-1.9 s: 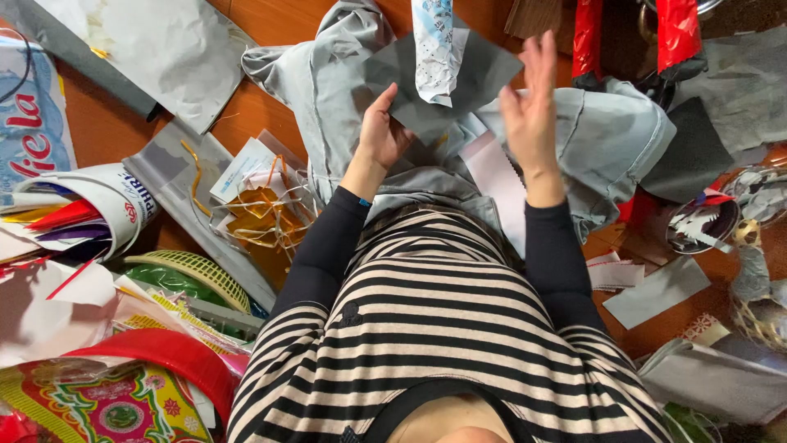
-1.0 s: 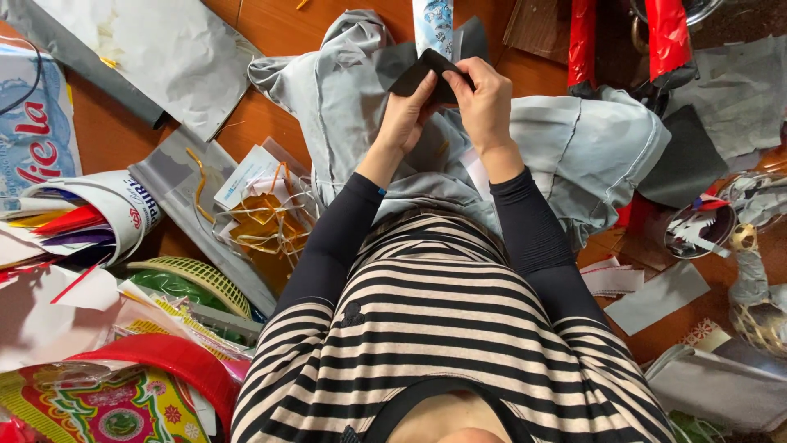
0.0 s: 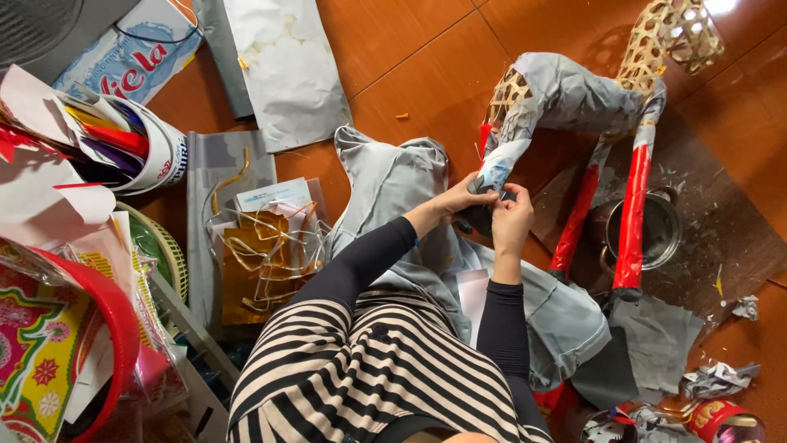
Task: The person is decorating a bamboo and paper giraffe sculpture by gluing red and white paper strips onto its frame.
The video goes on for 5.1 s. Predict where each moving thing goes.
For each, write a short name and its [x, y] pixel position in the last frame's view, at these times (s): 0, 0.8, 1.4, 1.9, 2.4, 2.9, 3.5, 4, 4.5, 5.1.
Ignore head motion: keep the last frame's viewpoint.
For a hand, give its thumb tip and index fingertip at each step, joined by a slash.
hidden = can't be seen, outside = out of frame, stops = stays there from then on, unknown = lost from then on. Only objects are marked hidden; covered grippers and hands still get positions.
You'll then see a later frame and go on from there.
bamboo and paper giraffe sculpture: [578, 96] [514, 173] [520, 175] [516, 170] [510, 177] [536, 147] [626, 114] [621, 106] [607, 94] [590, 82]
dark gray paper square: [482, 203] [514, 221] [511, 206] [494, 218] [496, 210] [491, 210] [479, 209] stops
red and white paper strip: [473, 299] [473, 299] [473, 299] [473, 299] [473, 299] [490, 289] [709, 285] [709, 367] [508, 307] [500, 291]
left hand: [496, 193]/[494, 173] [517, 207]/[514, 190] [516, 200]/[517, 197] [507, 189]/[513, 199] [517, 211]/[511, 205] [507, 208]/[505, 209] [497, 208]/[492, 210] [496, 206]/[492, 204] [502, 199]/[499, 192] [498, 196]/[496, 187]
right hand: [493, 191]/[505, 186] [475, 234]/[482, 215] [535, 194]/[558, 190] [505, 162]/[533, 154] [520, 166]/[521, 168] [484, 302]/[502, 283] [739, 271]/[735, 285] [747, 379]/[748, 371] [519, 280]/[518, 273] [506, 277]/[512, 264]

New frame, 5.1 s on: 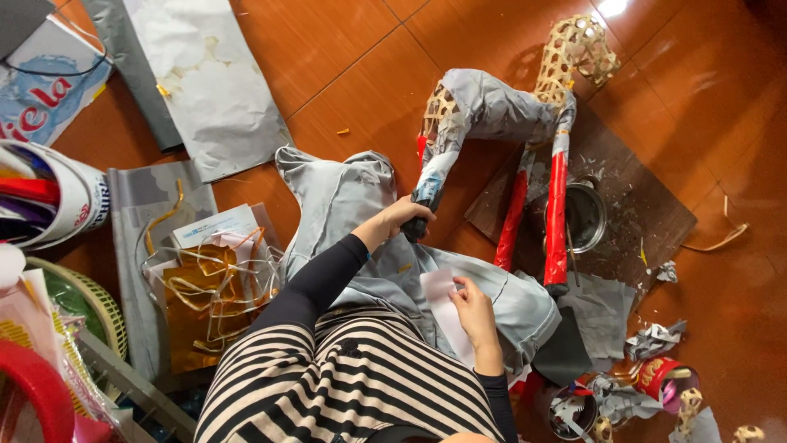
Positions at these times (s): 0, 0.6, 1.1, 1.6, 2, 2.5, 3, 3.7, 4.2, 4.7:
bamboo and paper giraffe sculpture: [498, 108] [500, 110] [496, 112] [497, 114] [503, 105] [512, 108] [522, 100] [523, 113] [502, 112] [505, 122]
dark gray paper square: [416, 224] [416, 227] [416, 230] [410, 235] [406, 229] [416, 231] [430, 223] [427, 220] [425, 217] [436, 223]
red and white paper strip: [445, 308] [444, 307] [489, 331] [623, 260] [608, 239] [593, 218] [635, 191] [588, 246] [529, 232] [518, 260]
left hand: [433, 216]/[430, 207] [434, 219]/[431, 209] [435, 220]/[431, 210] [429, 225]/[425, 216] [425, 222]/[421, 216] [432, 226]/[428, 221] [442, 219]/[441, 213] [446, 211]/[442, 208] [444, 206]/[429, 178] [437, 193]/[441, 177]
right hand: [449, 292]/[454, 279] [458, 287]/[459, 281] [509, 295]/[509, 287] [643, 250]/[648, 252] [582, 192]/[580, 195] [598, 200]/[600, 192] [610, 208]/[612, 207] [577, 228]/[570, 223] [537, 260]/[524, 229] [456, 211]/[459, 191]

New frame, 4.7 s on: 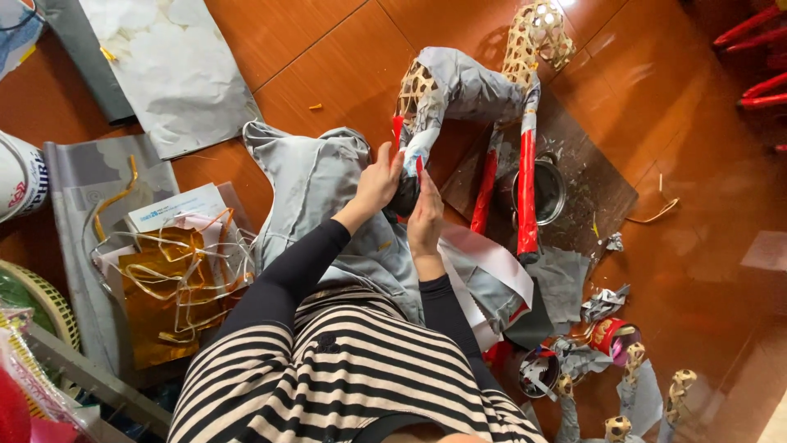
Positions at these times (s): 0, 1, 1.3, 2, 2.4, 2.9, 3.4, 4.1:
bamboo and paper giraffe sculpture: [473, 89] [434, 143] [434, 143] [430, 145] [432, 146] [432, 149] [440, 146] [434, 141]
red and white paper strip: [486, 252] [459, 196] [466, 195] [470, 199] [503, 200] [496, 212] [478, 216] [384, 138]
left hand: [403, 167]/[407, 149] [393, 167]/[392, 174] [388, 171]/[388, 176] [430, 189]/[420, 165] [430, 195]/[421, 173] [425, 202]/[421, 173] [409, 174]/[396, 139] [387, 136]/[383, 118]
right hand: [424, 188]/[426, 167] [441, 192]/[442, 187] [442, 183]/[438, 183] [440, 185]/[434, 180] [550, 224]/[548, 219] [408, 162]/[414, 165] [416, 168]/[414, 157] [414, 160]/[406, 164]

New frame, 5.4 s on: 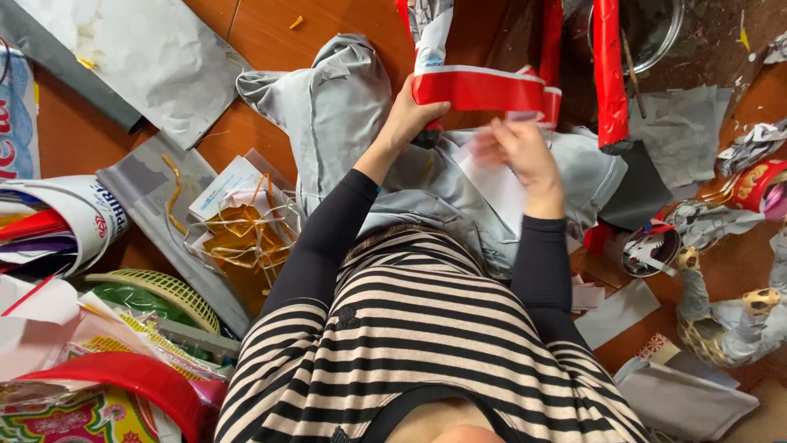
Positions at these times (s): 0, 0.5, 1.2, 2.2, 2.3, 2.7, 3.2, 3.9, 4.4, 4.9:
bamboo and paper giraffe sculpture: [430, 34] [434, 25] [419, 7] [427, 12] [431, 8] [440, 1] outside outside outside outside
dark gray paper square: [425, 138] [427, 135] hidden [419, 140] [419, 142] [424, 147] [413, 141] [415, 146] [414, 158] [413, 157]
red and white paper strip: [486, 90] [430, 88] [420, 59] [494, 72] [494, 75] [431, 87] [415, 115] [433, 47] [425, 64] [422, 98]
left hand: [448, 102]/[436, 78] [443, 111]/[417, 56] [481, 31]/outside [439, 85]/[417, 43] [441, 94]/[419, 46] [450, 106]/[407, 38] [462, 6]/outside [441, 60]/[412, 5] [443, 63]/[394, 5] [474, 25]/outside
right hand: [494, 118]/[479, 127] [423, 47]/[412, 57] [427, 73]/[446, 48] [444, 63]/[440, 53] [428, 40]/[432, 54] [430, 31]/[415, 35] [426, 56]/[431, 43] [455, 27]/[451, 20] outside outside

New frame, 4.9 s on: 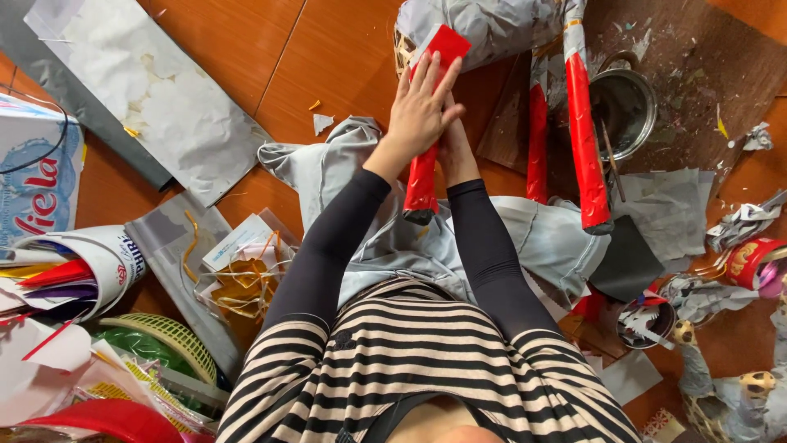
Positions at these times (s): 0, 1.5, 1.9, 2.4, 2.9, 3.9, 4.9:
bamboo and paper giraffe sculpture: [480, 27] [493, 37] [491, 37] [516, 6] outside [281, 13] [437, 100]
dark gray paper square: [418, 215] [426, 211] [425, 211] [449, 184] [393, 202] [363, 180] [426, 178]
red and white paper strip: [424, 166] [440, 139] [435, 141] [462, 106] [399, 113] [348, 102] [423, 127]
red and white paper strip: [546, 299] [546, 299] [546, 299] [546, 299] [546, 299] [546, 299] [588, 271]
left hand: [464, 110]/[456, 61] [438, 75]/[445, 43] [438, 50]/[449, 29] [398, 120]/[376, 95] [322, 134]/[287, 73] [259, 129]/[244, 95] [453, 250]/[473, 227]
right hand: [450, 89]/[435, 70] [419, 165]/[429, 145] [419, 165]/[426, 146] [435, 134]/[438, 108] [391, 147]/[392, 95] [361, 148]/[362, 92] [456, 251]/[469, 229]

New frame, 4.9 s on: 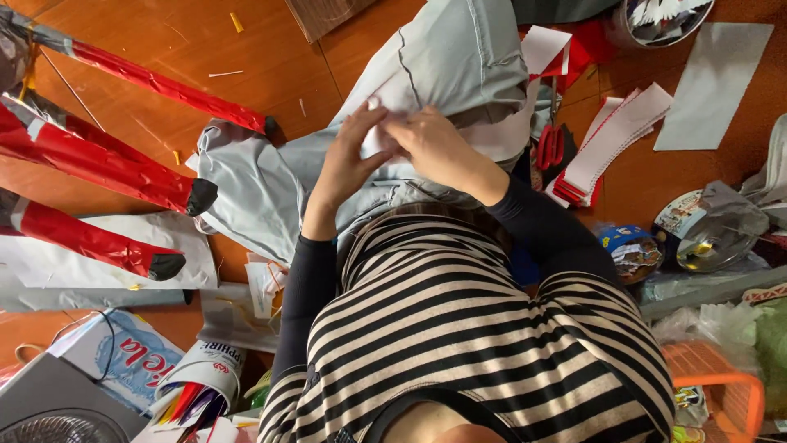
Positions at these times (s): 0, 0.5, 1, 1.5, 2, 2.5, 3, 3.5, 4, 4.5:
red and white paper strip: [393, 123] [396, 120] [377, 88] [405, 127] [369, 114] [356, 131] [297, 40] [291, 12] [296, 19] [285, 22]
left hand: [389, 151]/[382, 112] [299, 129]/[291, 142] [423, 134]/[416, 122] [388, 152]/[382, 136] [335, 92]/[366, 117] [362, 100]/[352, 78] [353, 113]/[328, 82] [343, 79]/[334, 65] [342, 82]/[337, 75] [333, 79]/[331, 81]
right hand: [396, 146]/[382, 117] [461, 122]/[453, 103] [424, 133]/[430, 132] [410, 113]/[419, 112] [343, 258]/[346, 246] [355, 289]/[343, 282] outside outside outside [357, 16]/outside

